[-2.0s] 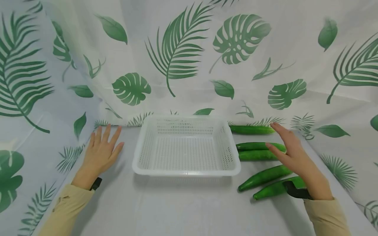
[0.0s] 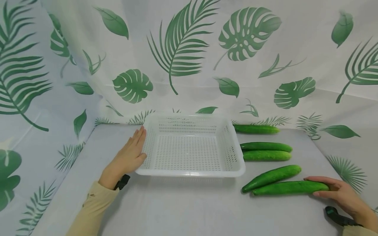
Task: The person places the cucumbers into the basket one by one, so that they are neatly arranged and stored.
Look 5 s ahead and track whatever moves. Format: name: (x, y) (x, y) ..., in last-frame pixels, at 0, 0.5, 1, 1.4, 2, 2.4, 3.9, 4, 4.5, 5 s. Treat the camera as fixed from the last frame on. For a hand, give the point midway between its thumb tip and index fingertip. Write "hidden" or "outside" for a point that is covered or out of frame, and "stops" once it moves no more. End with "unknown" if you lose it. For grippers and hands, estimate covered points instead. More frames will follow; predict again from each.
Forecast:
green cucumber: (291, 188) (295, 187) (302, 180) (303, 159) (240, 112) (200, 115) (186, 135) stops
right hand: (313, 183) (320, 181) (331, 173) (330, 155) (271, 110) (227, 109) (216, 129) (217, 126) (257, 112) (309, 142)

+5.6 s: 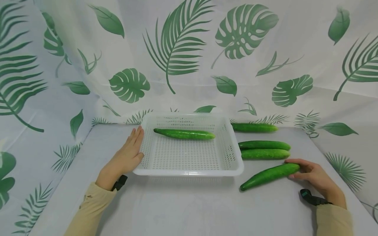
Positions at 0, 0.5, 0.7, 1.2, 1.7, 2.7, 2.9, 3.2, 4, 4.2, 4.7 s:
green cucumber: (270, 174) (270, 172) (271, 171) (283, 167) (298, 157) (210, 113) (195, 119) (184, 127) (182, 136) (184, 136) (187, 150)
right hand: (293, 167) (294, 166) (297, 167) (310, 164) (329, 154) (244, 110) (225, 113) (208, 120) (211, 131) (213, 133) (215, 128)

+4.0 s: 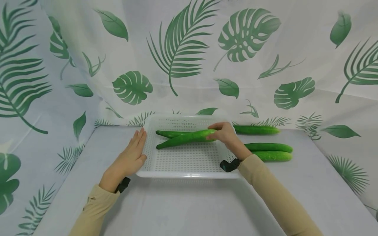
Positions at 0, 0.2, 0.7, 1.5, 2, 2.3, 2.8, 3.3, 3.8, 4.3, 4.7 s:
green cucumber: (187, 138) (188, 138) (190, 152) stops
light green cucumber: (269, 156) (269, 156) (269, 156) (269, 156) (269, 156) (269, 156) (269, 157) (273, 156) (291, 146) (292, 123) (243, 110)
right hand: (214, 133) (216, 135) (217, 130) (293, 113) (298, 139) (290, 151) (283, 158) (290, 156) (320, 147) (324, 130) (277, 114)

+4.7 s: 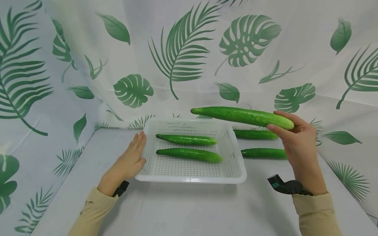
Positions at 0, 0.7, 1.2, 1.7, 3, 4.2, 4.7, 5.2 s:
light green cucumber: (243, 115) (187, 131) (185, 141) (185, 145) (189, 148) stops
right hand: (277, 118) (208, 124) (210, 135) (212, 137) (305, 124) (286, 152) (284, 157) (292, 154)

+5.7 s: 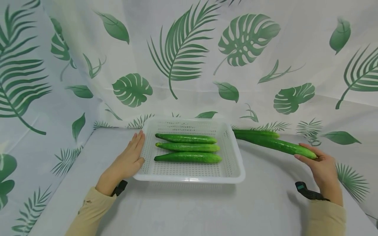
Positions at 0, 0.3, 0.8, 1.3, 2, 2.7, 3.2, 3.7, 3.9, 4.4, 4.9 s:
dark green cucumber: (278, 145) (285, 134) (279, 121) (242, 115) (197, 129) (187, 152) (188, 160) (187, 162) (186, 163) (187, 169) (187, 169)
right hand: (303, 149) (313, 141) (311, 130) (273, 121) (223, 125) (208, 146) (214, 155) (214, 161) (214, 163) (214, 159) (230, 142)

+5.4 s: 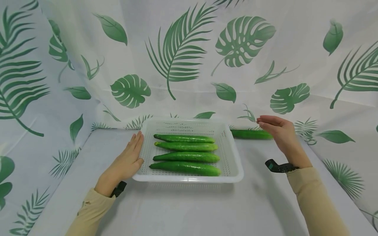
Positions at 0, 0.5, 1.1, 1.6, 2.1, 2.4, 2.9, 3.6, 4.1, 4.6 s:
green cucumber: (252, 134) (252, 134) (249, 133) (254, 141) (257, 149) (260, 153) (263, 153) (268, 144) (271, 127) hidden
right hand: (265, 119) (272, 127) (270, 136) (270, 146) (274, 154) (275, 156) (281, 155) (292, 148) (300, 133) (269, 122)

